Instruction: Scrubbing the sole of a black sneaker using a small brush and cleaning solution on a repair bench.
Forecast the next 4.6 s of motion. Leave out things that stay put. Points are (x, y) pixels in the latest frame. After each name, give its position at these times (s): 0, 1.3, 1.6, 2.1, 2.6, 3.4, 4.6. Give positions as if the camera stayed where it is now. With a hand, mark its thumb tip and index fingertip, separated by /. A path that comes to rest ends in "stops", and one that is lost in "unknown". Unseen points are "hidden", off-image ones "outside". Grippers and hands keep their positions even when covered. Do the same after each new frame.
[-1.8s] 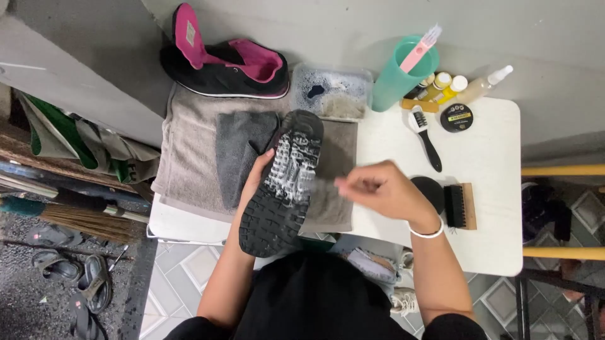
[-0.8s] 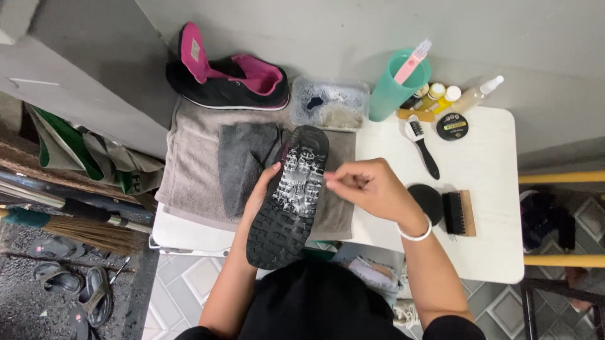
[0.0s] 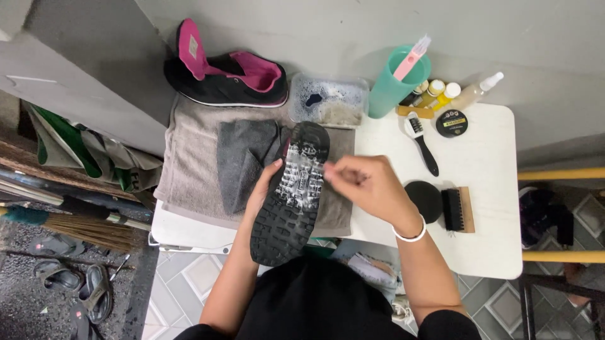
small clear toothbrush: (324, 167) (341, 105) (318, 163) (324, 165) (323, 178) (337, 169) (341, 187)
left hand: (268, 168)/(278, 163) (247, 175)/(260, 170) (255, 180)/(268, 176) (259, 178)/(272, 174) (286, 157)/(301, 155) (282, 164)/(301, 163) (281, 161)/(300, 163)
right hand: (329, 176)/(330, 182) (344, 113)/(338, 107) (326, 170)/(321, 171) (331, 175)/(330, 177) (325, 190)/(324, 192) (341, 176)/(341, 176) (346, 196)/(349, 202)

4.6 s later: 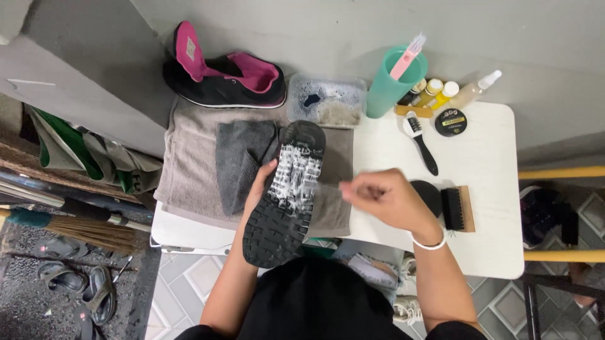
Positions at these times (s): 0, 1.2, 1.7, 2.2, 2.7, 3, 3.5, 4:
small clear toothbrush: (338, 186) (333, 187) (321, 194) (322, 183) (320, 200) (328, 190) (336, 185) (337, 203)
left hand: (279, 161)/(299, 163) (283, 160)/(305, 167) (293, 174)/(303, 161) (295, 179)/(303, 161) (305, 199)/(307, 159) (291, 179)/(305, 166) (295, 174)/(305, 162) (285, 164)/(300, 162)
right hand: (344, 196)/(346, 201) (334, 194)/(337, 200) (323, 203)/(324, 210) (324, 192)/(325, 195) (326, 204)/(328, 210) (331, 193)/(335, 205) (338, 192)/(341, 195) (345, 209)/(344, 210)

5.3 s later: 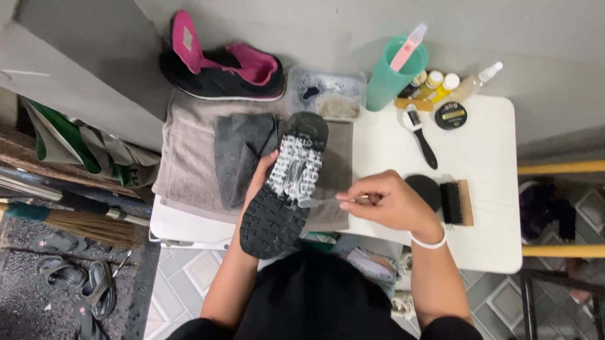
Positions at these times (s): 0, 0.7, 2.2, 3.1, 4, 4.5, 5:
black sneaker with pink trim: (285, 185) (293, 190) (300, 172) (296, 166) (295, 164) (289, 164) (286, 166)
small clear toothbrush: (336, 200) (336, 181) (338, 164) (335, 175) (332, 176) (328, 177) (375, 135)
left hand: (282, 156)/(302, 160) (292, 163)/(313, 166) (291, 165)/(288, 162) (296, 159)/(291, 155) (286, 159)/(285, 154) (281, 162)/(280, 155) (274, 163)/(274, 157)
right hand: (342, 207)/(342, 205) (339, 188)/(342, 195) (341, 170)/(335, 175) (339, 187)/(334, 184) (338, 186)/(332, 188) (335, 187)/(330, 190) (377, 141)/(376, 138)

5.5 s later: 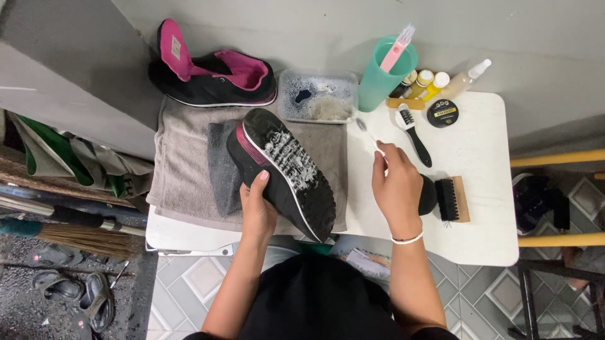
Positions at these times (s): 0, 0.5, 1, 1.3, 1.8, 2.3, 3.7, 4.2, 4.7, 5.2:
small clear toothbrush: (376, 145) (366, 156) (330, 179) (329, 191) (350, 173) (338, 184) (331, 177) (335, 172) (339, 167) (354, 140)
left hand: (267, 167)/(263, 169) (268, 159)/(264, 158) (273, 167)/(269, 157) (278, 169)/(278, 155) (269, 170)/(272, 159) (273, 172)/(272, 159) (271, 179)/(266, 162) (272, 175)/(261, 166) (270, 170)/(263, 167) (256, 167)/(250, 168)
right hand: (379, 154)/(377, 147) (375, 169)/(368, 161) (336, 192)/(331, 195) (335, 204)/(331, 208) (359, 187)/(353, 184) (342, 197)/(336, 201) (339, 193)/(333, 193) (343, 185)/(338, 182) (349, 180)/(343, 175) (360, 152)/(355, 147)

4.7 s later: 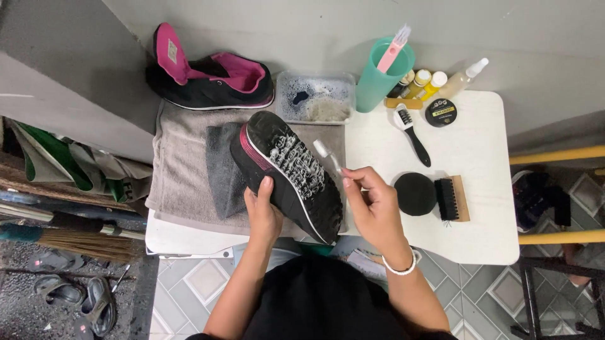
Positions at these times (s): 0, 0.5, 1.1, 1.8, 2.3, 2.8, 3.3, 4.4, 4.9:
small clear toothbrush: (338, 168) (353, 141) (349, 145) (335, 146) (323, 170) (319, 173) (323, 180) (333, 144) (334, 157)
left hand: (269, 172)/(262, 169) (255, 169)/(250, 170) (258, 172)/(255, 170) (257, 175)/(262, 173) (262, 174)/(263, 173) (271, 171)/(265, 171) (281, 173)/(277, 173) (264, 172)/(260, 174) (267, 173)/(264, 176)
right hand: (348, 181)/(342, 176) (359, 153)/(353, 148) (352, 157)/(351, 150) (337, 161)/(334, 155) (333, 186)/(324, 182) (331, 192)/(322, 189) (333, 194)/(326, 192) (338, 162)/(334, 148) (340, 166)/(333, 161)

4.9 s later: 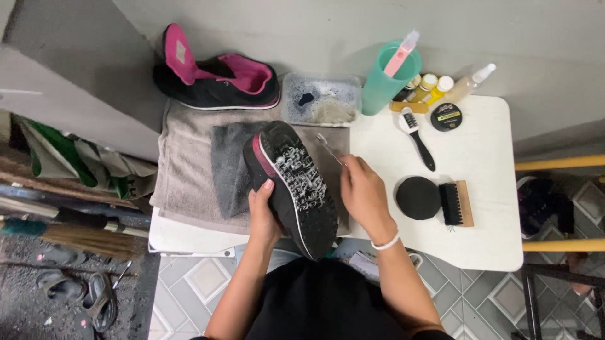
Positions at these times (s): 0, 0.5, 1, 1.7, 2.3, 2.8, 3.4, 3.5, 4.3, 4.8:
black sneaker with pink trim: (292, 189) (298, 196) (302, 199) (298, 203) (296, 185) (290, 177) (288, 170) (289, 170) (289, 162) (294, 163)
small clear toothbrush: (339, 160) (325, 179) (333, 176) (327, 203) (344, 193) (335, 193) (338, 193) (344, 181) (341, 182) (338, 170)
left hand: (272, 174)/(268, 177) (279, 166)/(277, 170) (284, 168)/(283, 174) (280, 183)/(288, 172) (281, 145)/(304, 150) (261, 159)/(279, 154) (256, 153)/(269, 150) (258, 154)/(270, 153) (260, 151)/(268, 153) (269, 150)/(273, 151)
right hand: (345, 168)/(338, 163) (330, 184)/(325, 183) (340, 184)/(335, 188) (334, 215)/(329, 214) (353, 202)/(348, 196) (342, 201)/(339, 206) (345, 204)/(341, 203) (351, 193)/(346, 192) (348, 194)/(343, 195) (346, 181)/(340, 181)

